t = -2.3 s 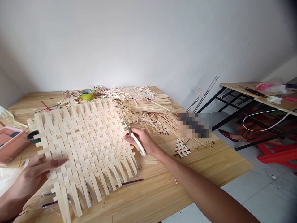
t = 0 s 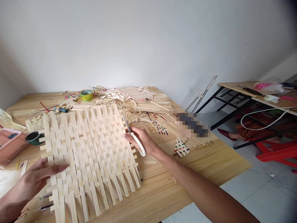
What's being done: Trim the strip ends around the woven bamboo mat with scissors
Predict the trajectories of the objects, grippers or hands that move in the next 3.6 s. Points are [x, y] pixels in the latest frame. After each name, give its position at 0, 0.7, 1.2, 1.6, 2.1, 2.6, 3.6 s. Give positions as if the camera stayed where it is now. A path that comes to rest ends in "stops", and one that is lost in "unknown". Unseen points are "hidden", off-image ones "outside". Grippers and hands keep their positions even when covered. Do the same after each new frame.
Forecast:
woven bamboo mat: [88, 155] [89, 157] [89, 157] [90, 159] [90, 162] [91, 162] hidden

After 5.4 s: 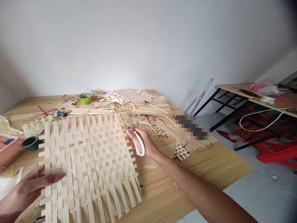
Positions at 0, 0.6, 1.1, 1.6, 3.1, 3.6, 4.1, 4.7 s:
woven bamboo mat: [87, 166] [50, 136] outside [43, 111] [45, 119] [46, 118] stops
white-handled scissors: [135, 134] [126, 133] [116, 132] [98, 143] [98, 147] stops

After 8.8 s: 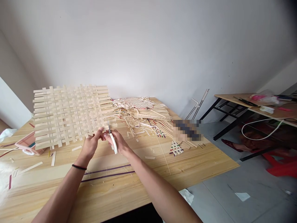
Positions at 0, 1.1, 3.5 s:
woven bamboo mat: [72, 115] [70, 115] [79, 115]

